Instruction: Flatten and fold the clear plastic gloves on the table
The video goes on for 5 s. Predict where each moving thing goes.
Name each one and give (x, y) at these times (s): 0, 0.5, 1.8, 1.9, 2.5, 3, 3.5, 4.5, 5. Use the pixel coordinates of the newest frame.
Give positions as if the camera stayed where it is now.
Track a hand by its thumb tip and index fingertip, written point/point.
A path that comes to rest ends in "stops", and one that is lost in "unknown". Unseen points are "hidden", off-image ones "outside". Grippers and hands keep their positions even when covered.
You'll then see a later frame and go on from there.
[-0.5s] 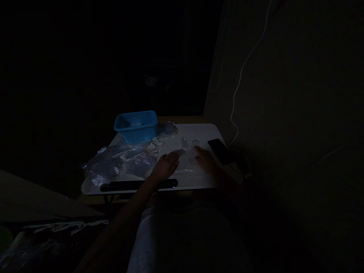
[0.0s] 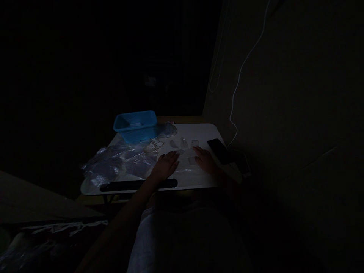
clear plastic glove: (185, 159) (185, 159) (189, 165) (189, 165) (192, 164) (191, 165) (190, 166) (188, 166) (187, 167)
left hand: (178, 163)/(179, 155) (177, 162)/(179, 156) (176, 189)/(182, 184) (177, 187)/(183, 182) (179, 187)/(183, 184) (180, 188)/(185, 184) (181, 188)/(186, 186) (182, 189)/(187, 186) (184, 191)/(189, 187)
right hand: (196, 157)/(192, 148) (198, 158)/(192, 148) (207, 184)/(204, 184) (209, 183)/(205, 181) (214, 177)/(209, 172) (209, 173)/(205, 164) (208, 169)/(206, 169) (203, 164)/(202, 166) (203, 168)/(199, 159)

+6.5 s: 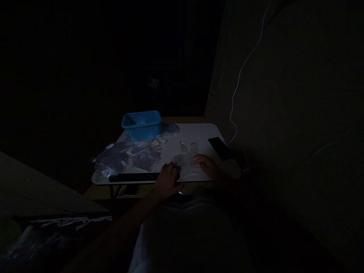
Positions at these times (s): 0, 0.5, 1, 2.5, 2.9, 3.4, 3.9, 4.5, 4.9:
left hand: (184, 184)/(180, 169) (183, 185)/(180, 169) (186, 175)/(186, 158) (175, 159)/(173, 148) (171, 166)/(178, 159) (183, 189)/(186, 165) (183, 183)/(180, 154) (177, 184)/(177, 155) (181, 191)/(183, 161)
right hand: (200, 163)/(193, 158) (198, 164)/(189, 162) (197, 165)/(189, 162) (197, 167)/(189, 162) (198, 166)/(189, 162) (199, 165)/(191, 159) (202, 166)/(193, 158) (207, 182)/(203, 180) (200, 156)/(199, 158)

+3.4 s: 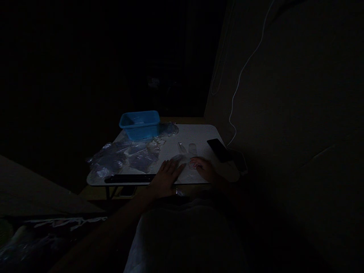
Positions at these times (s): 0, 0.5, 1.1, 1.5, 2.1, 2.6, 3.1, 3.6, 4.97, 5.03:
left hand: (181, 191)/(184, 166) (181, 185)/(179, 156) (175, 186)/(175, 156) (179, 193)/(182, 162) (182, 187)/(184, 163) (183, 177)/(184, 161) (182, 177)/(185, 166) (173, 163)/(174, 155) (176, 165)/(177, 166) (176, 164)/(178, 164)
right hand: (197, 166)/(189, 161) (201, 167)/(192, 159) (205, 184)/(202, 182) (199, 158)/(198, 160) (193, 154)/(192, 157) (195, 156)/(194, 158) (195, 157)/(195, 160) (196, 157)/(193, 158) (192, 148)/(193, 154) (192, 148)/(194, 154)

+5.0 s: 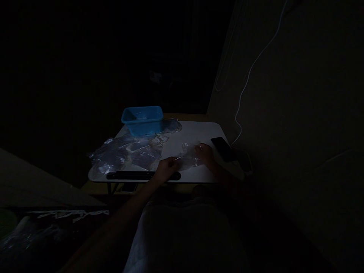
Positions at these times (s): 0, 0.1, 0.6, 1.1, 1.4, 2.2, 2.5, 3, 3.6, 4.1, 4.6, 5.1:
left hand: (178, 163)/(179, 164) (179, 162)/(180, 162) (177, 160)/(175, 149) (172, 153)/(173, 143) (188, 162)/(182, 151) (184, 161)/(182, 151) (184, 162)/(182, 151) (186, 164)/(181, 151) (186, 163)/(179, 150) (181, 159)/(179, 150) (182, 160)/(181, 151) unknown
right hand: (195, 146)/(196, 152) (195, 146)/(197, 152) (200, 152)/(199, 148) (198, 150)/(198, 146) (200, 151)/(200, 146) (203, 159)/(204, 150) (210, 157)/(207, 152) (188, 164)/(187, 154) (195, 159)/(202, 151) (196, 159)/(200, 151) (188, 156)/(187, 149) (195, 153)/(198, 146)

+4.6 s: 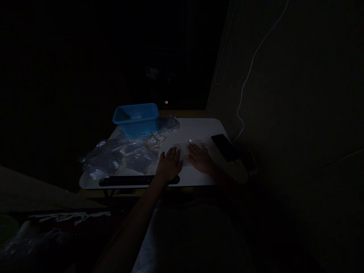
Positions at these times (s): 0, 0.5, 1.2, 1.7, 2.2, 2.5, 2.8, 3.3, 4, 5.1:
right hand: (187, 156)/(186, 148) (194, 152)/(198, 144) (193, 150)/(192, 143) (203, 143)/(198, 138) (198, 145)/(194, 145) (200, 144)/(195, 143) (205, 145)/(202, 138) (206, 146)/(207, 132) (204, 146)/(205, 134) (206, 145)/(204, 136)

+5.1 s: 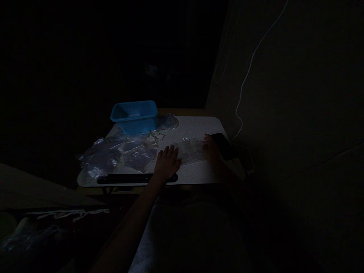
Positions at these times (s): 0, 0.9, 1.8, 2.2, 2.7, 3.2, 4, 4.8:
right hand: (204, 144)/(203, 135) (200, 147)/(195, 147) (193, 153)/(187, 145) (193, 152)/(195, 143) (193, 164)/(191, 162) (196, 158)/(195, 159) (192, 156)/(187, 155) (190, 145)/(188, 148)

